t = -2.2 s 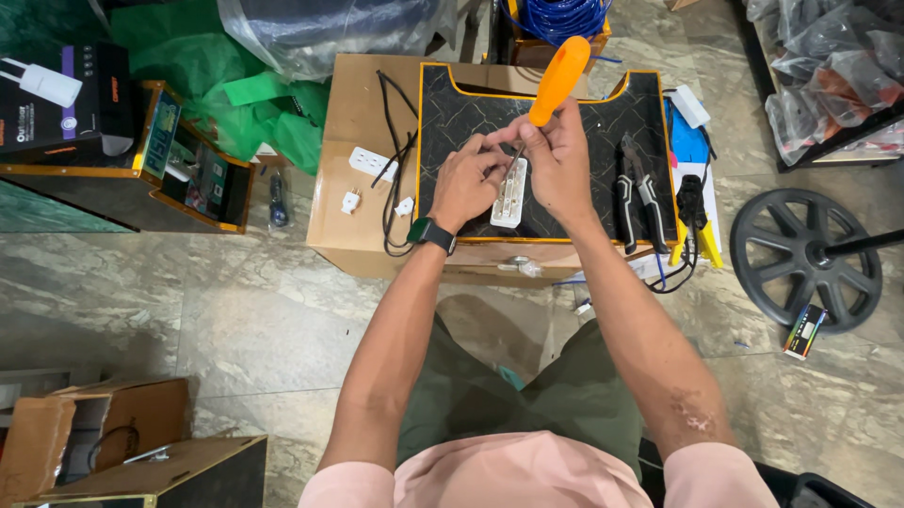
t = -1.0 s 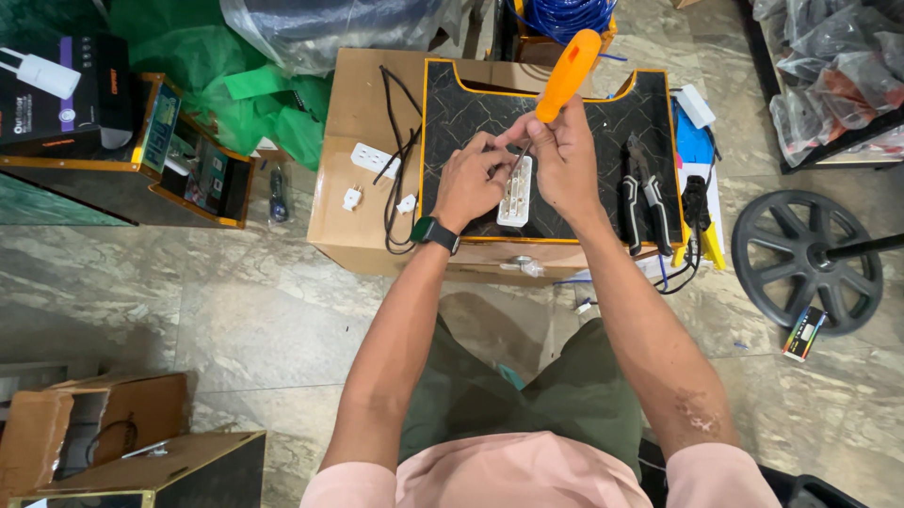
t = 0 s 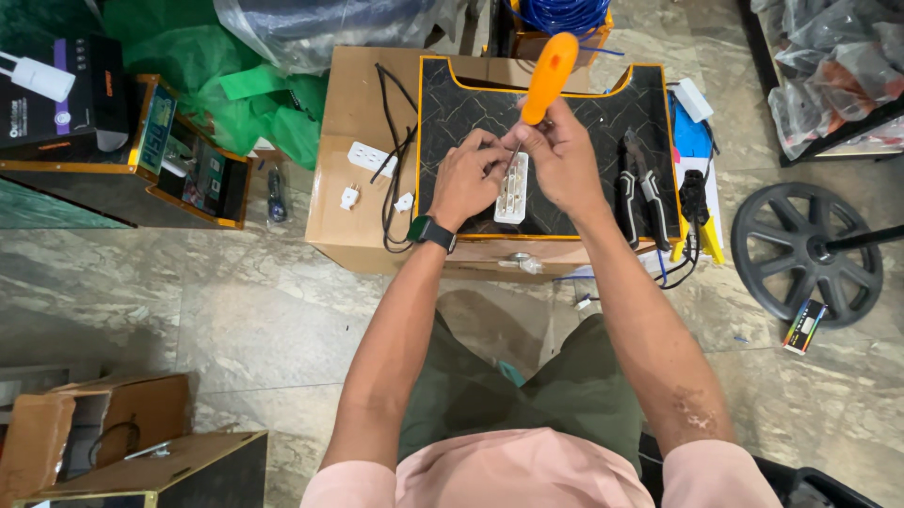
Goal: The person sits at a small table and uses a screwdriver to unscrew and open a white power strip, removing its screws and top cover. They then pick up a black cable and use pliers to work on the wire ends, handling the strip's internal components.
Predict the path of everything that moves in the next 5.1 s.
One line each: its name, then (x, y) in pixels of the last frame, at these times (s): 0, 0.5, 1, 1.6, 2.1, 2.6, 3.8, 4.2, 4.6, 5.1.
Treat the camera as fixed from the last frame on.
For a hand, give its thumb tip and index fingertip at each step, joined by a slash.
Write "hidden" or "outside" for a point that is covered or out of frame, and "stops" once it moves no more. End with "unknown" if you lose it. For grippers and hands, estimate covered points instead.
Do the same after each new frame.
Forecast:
orange-handled screwdriver: (538, 103) (523, 101) (547, 109) (539, 111) (559, 106) (555, 94) (555, 97) (552, 96) (544, 93) (590, 91)
white power strip base with metal contacts: (511, 189) (512, 193) (530, 187) (524, 187) (525, 189) (526, 189) (531, 191) stops
left hand: (504, 166)/(509, 159) (508, 171)/(514, 164) (517, 177)/(522, 162) (526, 196)/(518, 160) (518, 167)/(525, 155) (527, 168)/(517, 160) (523, 171)/(524, 152) (527, 173)/(521, 163) (532, 176)/(514, 170) (519, 183)/(522, 165)
right hand: (520, 130)/(520, 106) (529, 94)/(559, 33) (534, 57)/(559, 25) (519, 93)/(543, 61) (527, 74)/(558, 14) (521, 131)/(539, 115) (527, 140)/(531, 134) (522, 145)/(528, 133) (525, 149)/(527, 123) (554, 132)/(555, 120)

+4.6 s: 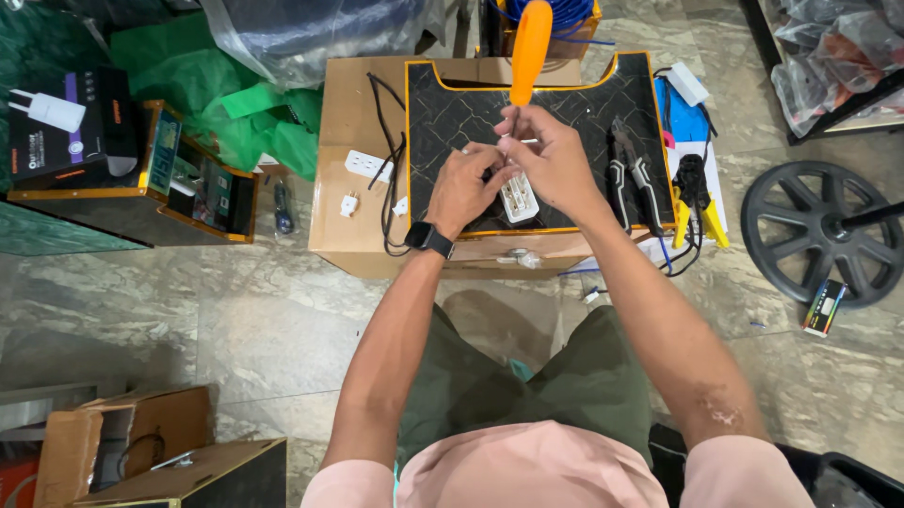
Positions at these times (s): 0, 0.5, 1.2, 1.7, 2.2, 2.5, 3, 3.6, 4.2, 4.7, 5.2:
orange-handled screwdriver: (523, 87) (569, 83) (600, 131) (597, 142) stops
white power strip base with metal contacts: (516, 190) (517, 188) (520, 185) (522, 208) (522, 208) (519, 187) (486, 126) (478, 115) (509, 116) (517, 120) (479, 111)
black and grey pliers: (630, 174) (630, 174) (630, 174) (630, 174) (630, 174) (648, 165) (578, 182) (537, 215) (548, 210) (550, 212) (540, 212)
left hand: (517, 171)/(499, 166) (504, 179)/(505, 161) (510, 171)/(503, 166) (556, 169)/(552, 166) (558, 156)/(550, 155) (539, 175)/(492, 167) (498, 103)/(485, 90) (457, 97)/(494, 86) (502, 114)/(522, 87) (517, 125)/(532, 96) (443, 95)/(493, 91)
right hand: (507, 144)/(507, 119) (535, 126)/(534, 113) (590, 171)/(606, 162) (618, 195)/(640, 173) (604, 209)/(637, 181) (645, 171)/(648, 173) (579, 214)/(570, 202) (552, 242)/(537, 230) stops

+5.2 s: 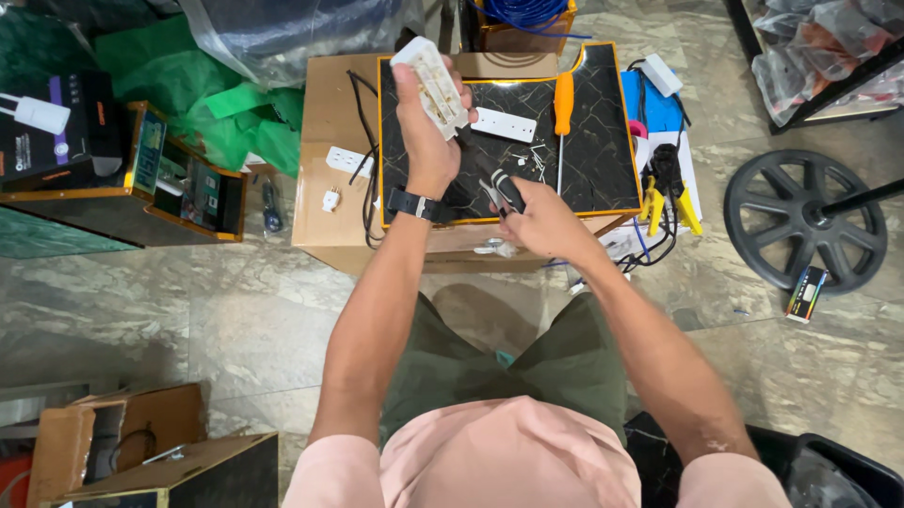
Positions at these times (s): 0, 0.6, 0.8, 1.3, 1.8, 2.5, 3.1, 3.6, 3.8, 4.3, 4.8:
white power strip base with metal contacts: (432, 89) (451, 93) (454, 94) (429, 95) (453, 91) (458, 92) (458, 96) (447, 101) (439, 118) (453, 153) (448, 166)
black and grey pliers: (500, 189) (500, 190) (500, 189) (503, 194) (501, 194) (510, 192) (511, 196) (511, 196) (514, 195) (599, 159) (588, 163)
left hand: (398, 75)/(448, 70) (437, 88)/(471, 68) (442, 90)/(473, 71) (377, 77)/(437, 74) (445, 82)/(471, 86) (447, 78)/(471, 72) (441, 80)/(472, 78) (405, 86)/(458, 82) (395, 101)/(442, 99) (440, 129)/(435, 116) (439, 143)/(437, 125)
right hand: (510, 220)/(501, 211) (512, 224)/(497, 207) (511, 221)/(501, 207) (515, 222)/(509, 214) (512, 223)/(505, 214) (525, 223)/(510, 207) (524, 232)/(510, 223) (523, 228)/(524, 221) (536, 226)/(529, 202) (597, 188)/(611, 171) (576, 179)/(596, 163)

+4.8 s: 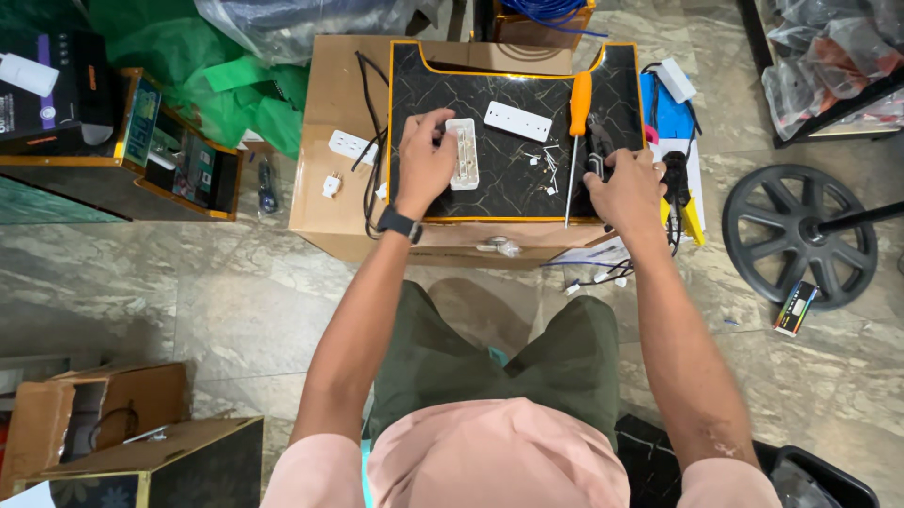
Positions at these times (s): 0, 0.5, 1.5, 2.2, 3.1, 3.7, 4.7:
black and grey pliers: (600, 165) (602, 172) (602, 172) (602, 172) (602, 172) (590, 171) (556, 166)
black cable: (379, 137) (379, 137) (387, 119) (370, 117) (402, 152) (392, 210) (373, 215)
left hand: (451, 134)/(449, 115) (356, 112)/(365, 108) (377, 135)/(376, 130) (359, 101)/(360, 112) (396, 126)/(396, 108) (526, 162)/(534, 152) (505, 137)/(509, 123)
right hand: (587, 181)/(609, 166) (444, 173)/(446, 160) (362, 142)/(361, 120) (363, 145)/(366, 123) (425, 127)/(419, 130) (572, 211)/(601, 182) (565, 205)/(561, 178)

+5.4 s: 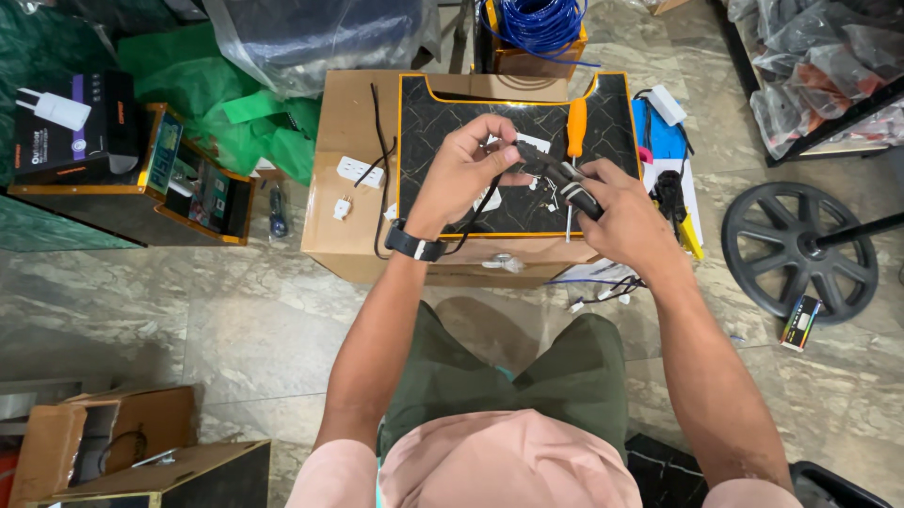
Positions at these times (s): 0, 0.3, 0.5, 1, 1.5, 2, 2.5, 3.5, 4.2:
black and grey pliers: (565, 181) (568, 179) (569, 184) (557, 195) (572, 208) (574, 196) (571, 197) (566, 195) (575, 221)
left hand: (517, 151)/(515, 143) (520, 153)/(515, 144) (520, 157)/(517, 149) (505, 122)/(517, 127) (506, 163)/(512, 143) (528, 175)/(530, 162) (545, 183)/(550, 172) (552, 204)/(543, 183) (536, 203)/(508, 199)
right hand: (582, 215)/(572, 191) (590, 214)/(587, 188) (591, 220)/(584, 199) (569, 244)/(557, 237) (575, 254)/(562, 243) (576, 247)/(564, 193) (576, 244)/(589, 151) (565, 243)/(569, 167) (578, 238)/(575, 206)

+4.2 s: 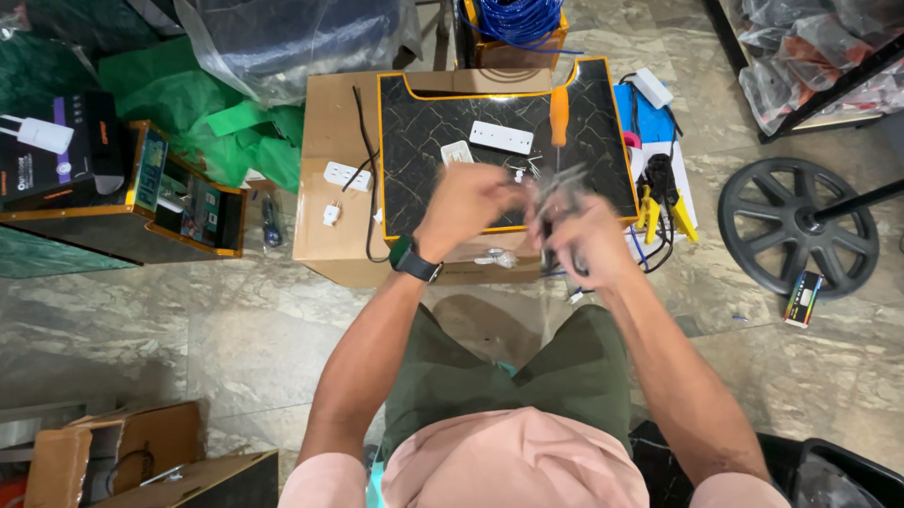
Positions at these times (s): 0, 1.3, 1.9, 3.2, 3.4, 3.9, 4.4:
black and grey pliers: (561, 212) (562, 178) (559, 182) (575, 182) (574, 181) (559, 180) (559, 184)
left hand: (519, 195)/(491, 193) (536, 164)/(531, 156) (538, 165)/(533, 159) (527, 163)/(502, 146) (521, 170)/(517, 155) (533, 167)/(536, 154) (537, 173)/(537, 162)
right hand: (564, 228)/(558, 196) (570, 230)/(580, 139) (567, 234)/(574, 144) (578, 218)/(570, 178) (577, 219)/(567, 177) (569, 231)/(562, 160) (567, 233)/(578, 143)

